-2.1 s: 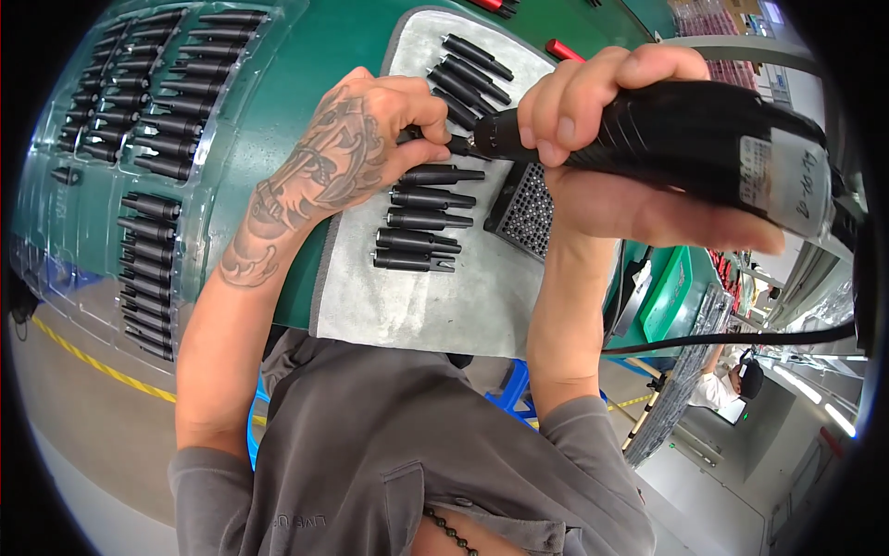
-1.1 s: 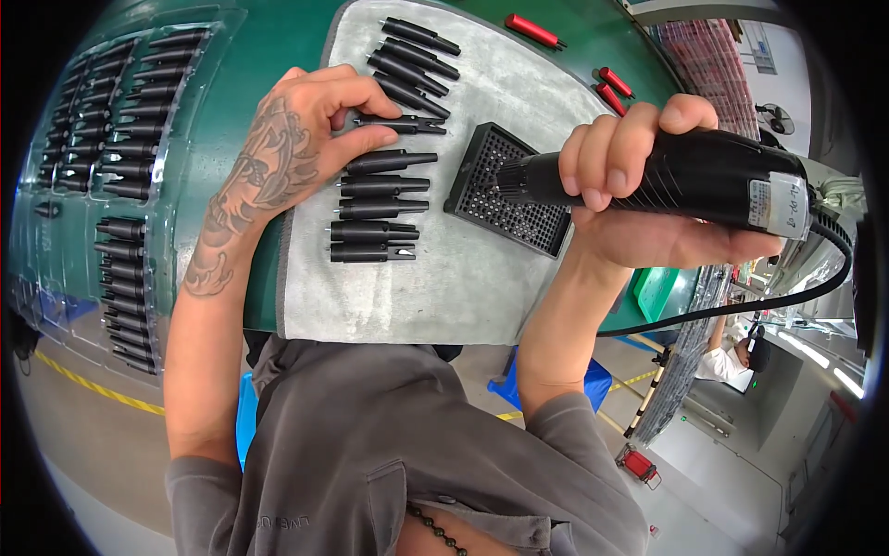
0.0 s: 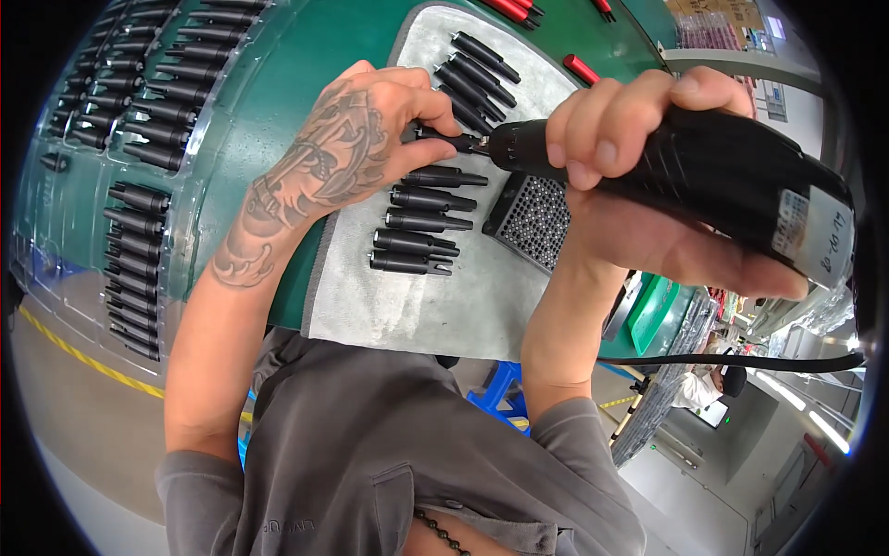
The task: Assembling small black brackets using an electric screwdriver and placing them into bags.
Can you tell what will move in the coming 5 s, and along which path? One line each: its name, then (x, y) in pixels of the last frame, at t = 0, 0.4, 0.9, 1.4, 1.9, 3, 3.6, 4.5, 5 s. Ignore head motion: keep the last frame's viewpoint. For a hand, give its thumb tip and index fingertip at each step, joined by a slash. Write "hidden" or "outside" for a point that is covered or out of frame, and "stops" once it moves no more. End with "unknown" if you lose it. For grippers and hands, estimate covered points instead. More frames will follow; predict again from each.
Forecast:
black electric screwdriver: (674, 167) (666, 178) (710, 229) (703, 227) (696, 215) (679, 203) (691, 193) (692, 219) (719, 243)
black forked bracket: (442, 177) (442, 177) (442, 177) (441, 162) (440, 157) stops
left hand: (432, 150)/(436, 139) (436, 151)/(438, 140) (440, 159)/(432, 145) (432, 169)/(420, 156) stops
right hand: (781, 328)/(704, 55) (758, 338)/(701, 88) (769, 364)/(769, 175) (758, 333)/(741, 189) (760, 319)/(729, 169) (765, 376)/(722, 120) (769, 371)/(741, 172) (757, 332)/(726, 180) (777, 374)/(764, 195)

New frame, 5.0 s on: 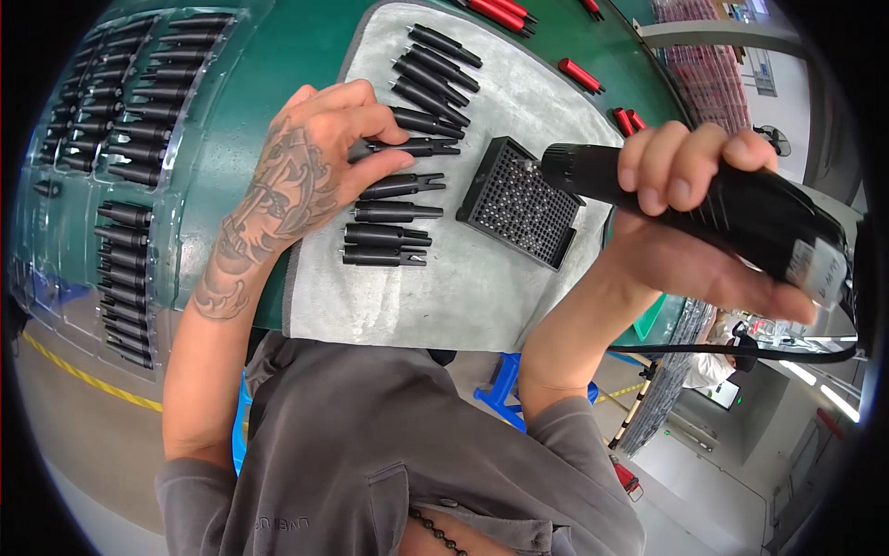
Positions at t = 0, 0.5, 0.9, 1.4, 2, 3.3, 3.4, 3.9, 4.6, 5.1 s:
black electric screwdriver: (702, 204) (637, 159) (625, 171) (680, 213) (668, 201) (617, 171) (642, 204) (668, 241) (657, 232) (647, 213)
black forked bracket: (400, 185) (400, 185) (400, 185) (394, 183) (404, 169) (393, 171) (404, 169) stops
left hand: (401, 162)/(391, 149) (404, 160)/(391, 150) (407, 161)/(393, 151) (397, 188)/(388, 170) (393, 180)/(384, 164) (398, 180)/(388, 162) (399, 180)/(389, 162) (394, 181)/(383, 166) (395, 179)/(385, 165) (400, 176)/(387, 161)
right hand: (784, 346)/(741, 140) (788, 330)/(651, 28) (730, 357)/(594, 103) (759, 339)/(720, 168) (755, 318)/(695, 142) (727, 381)/(595, 91) (753, 383)/(681, 135) (754, 365)/(711, 210) (749, 364)/(699, 206) (753, 424)/(724, 173)

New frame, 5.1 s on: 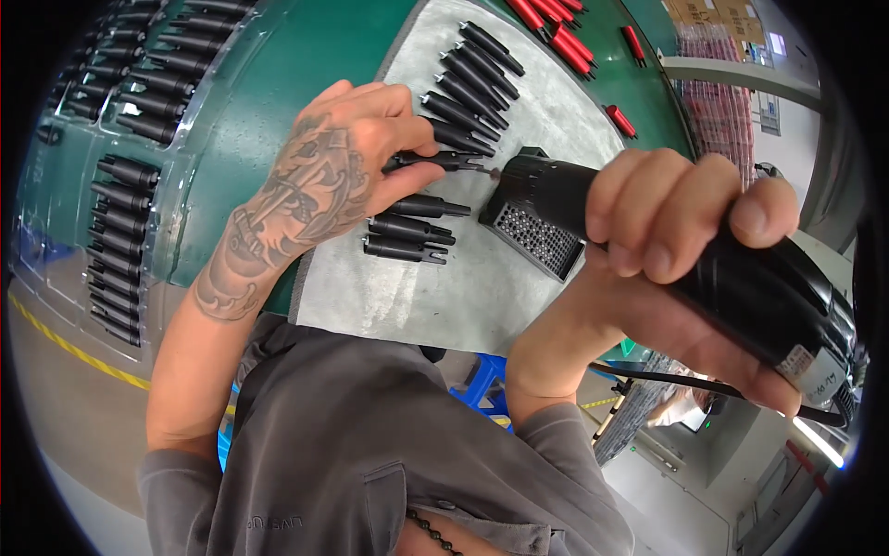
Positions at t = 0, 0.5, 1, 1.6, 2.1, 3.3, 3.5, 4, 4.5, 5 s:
black electric screwdriver: (683, 247) (644, 235) (691, 285) (672, 272) (694, 295) (683, 295) (670, 288) (663, 284) (686, 290) (627, 243)
black forked bracket: (426, 207) (426, 207) (426, 207) (428, 190) (431, 187) (428, 184) (426, 183) (430, 182) stops
left hand: (427, 172)/(416, 154) (426, 172)/(418, 158) (431, 183)/(420, 167) (413, 194)/(406, 176) (415, 191)/(411, 177) (413, 198)/(402, 186) (411, 197)/(399, 185) (411, 196)/(399, 185) (416, 196)/(405, 181) (420, 193)/(412, 181)
right hand: (747, 433)/(759, 231) (707, 423)/(666, 199) (745, 411)/(744, 277) (740, 378)/(709, 236) (742, 449)/(757, 292) (739, 437)/(742, 300) (737, 413)/(725, 286) (729, 396)/(700, 267) (740, 459)/(754, 299) (710, 458)/(691, 242)

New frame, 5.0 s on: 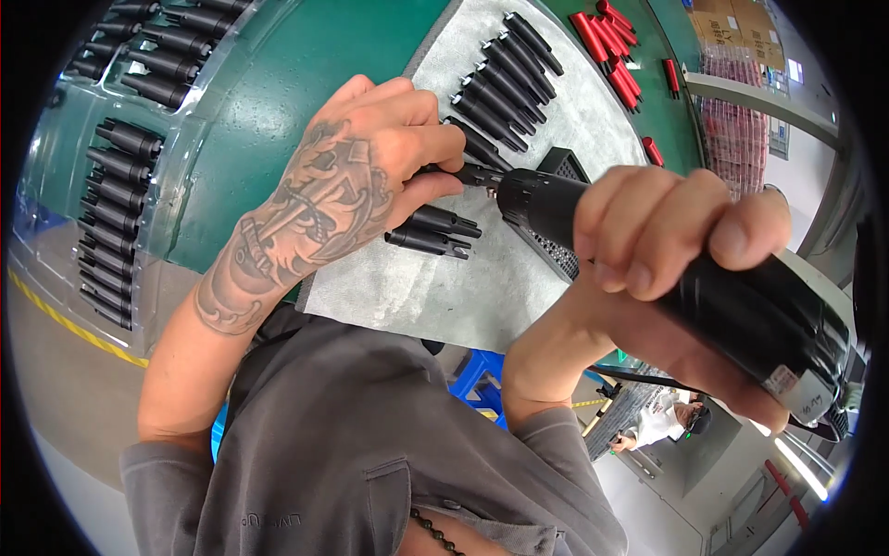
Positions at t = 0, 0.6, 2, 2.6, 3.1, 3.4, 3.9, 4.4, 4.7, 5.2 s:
black electric screwdriver: (678, 267) (705, 300) (669, 319) (649, 294) (697, 324) (687, 308) (682, 300) (687, 331) (661, 315) (641, 327)
black forked bracket: (442, 222) (442, 222) (459, 202) (451, 204) (449, 203) (448, 200) (452, 199) (456, 199) stops
left hand: (446, 181)/(440, 168) (445, 187)/(435, 168) (430, 211)/(431, 192) (424, 211)/(416, 209) (430, 219)/(424, 200) (424, 211)/(419, 196) unknown
right hand: (722, 474)/(747, 281) (740, 441)/(764, 309) (708, 507)/(753, 362) (706, 447)/(698, 330) (744, 464)/(762, 340) (736, 426)/(740, 312) (727, 424)/(725, 298) (729, 487)/(763, 357) (700, 500)/(743, 368) (731, 456)/(740, 316)

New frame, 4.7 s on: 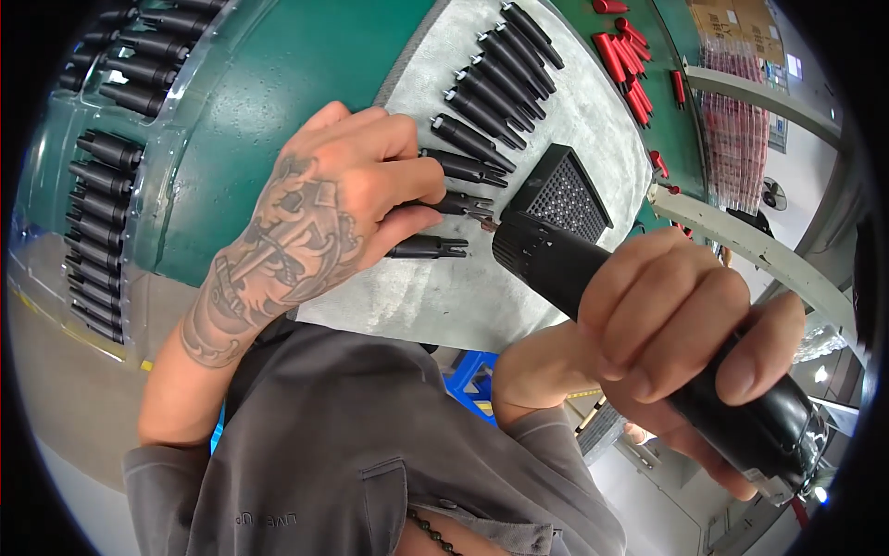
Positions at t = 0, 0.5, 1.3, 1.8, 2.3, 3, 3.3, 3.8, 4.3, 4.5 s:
black electric screwdriver: (664, 334) (643, 343) (692, 309) (694, 312) (644, 372) (631, 348) (699, 313) (692, 297) (689, 347) (645, 382)
black forked bracket: (425, 247) (425, 247) (419, 243) (426, 243) (445, 234) (447, 228) (429, 230) (429, 229) (433, 227) (446, 229)
left hand: (424, 218)/(422, 199) (426, 221)/(424, 203) (413, 257)/(411, 231) (419, 252)/(415, 232) (429, 244)/(425, 224) (433, 244)/(427, 224) (428, 249)/(420, 226) (427, 245)/(419, 221) (428, 246)/(421, 222) (430, 244)/(430, 221)
right hand: (696, 516)/(745, 397) (728, 473)/(745, 340) (729, 431)/(741, 309) (726, 446)/(741, 317) (663, 545)/(707, 455) (704, 505)/(713, 400) (739, 453)/(759, 338) (738, 419)/(746, 288) (727, 498)/(756, 387) (697, 532)/(711, 454)

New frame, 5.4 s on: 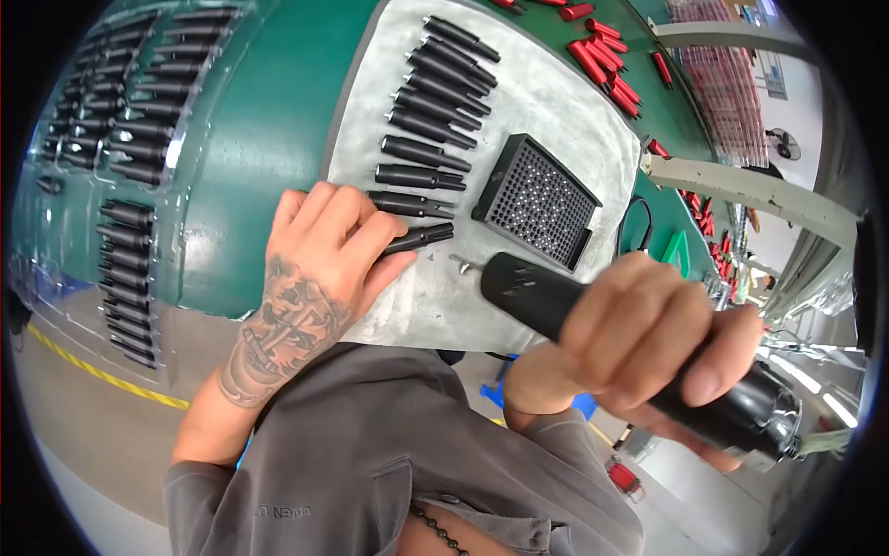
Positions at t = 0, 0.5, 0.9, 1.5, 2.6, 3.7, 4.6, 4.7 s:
black electric screwdriver: (642, 347) (681, 356) (694, 335) (667, 277) (666, 277) (661, 269) stops
black forked bracket: (432, 128) (432, 128) (437, 105) hidden hidden hidden hidden hidden
black forked bracket: (425, 154) (425, 154) (432, 128) hidden hidden hidden hidden hidden
black forked bracket: (420, 178) (420, 178) (429, 148) hidden hidden hidden hidden hidden
black forked bracket: (410, 206) (410, 206) (429, 159) hidden hidden hidden hidden hidden
black forked bracket: (413, 239) (413, 192) (407, 168) (401, 104) (46, 266) hidden hidden hidden
bunch of black forked brackets: (453, 65) (453, 65) (453, 65) (453, 65) (453, 65) (478, 69) (38, 287) (42, 304)
left hand: (393, 257)/(402, 216) (390, 186)/(452, 122) (388, 161)/(458, 108) (371, 144)/(388, 92) (37, 249)/(42, 265) (447, 51)/(453, 43) (44, 268)/(46, 270) (45, 272)/(48, 275)
right hand: (706, 475)/(688, 394) (718, 431)/(704, 335) (723, 409)/(705, 314) (720, 295)/(682, 234) (701, 299)/(675, 230) (701, 278)/(671, 221) (692, 284)/(669, 220) (690, 284)/(666, 218)

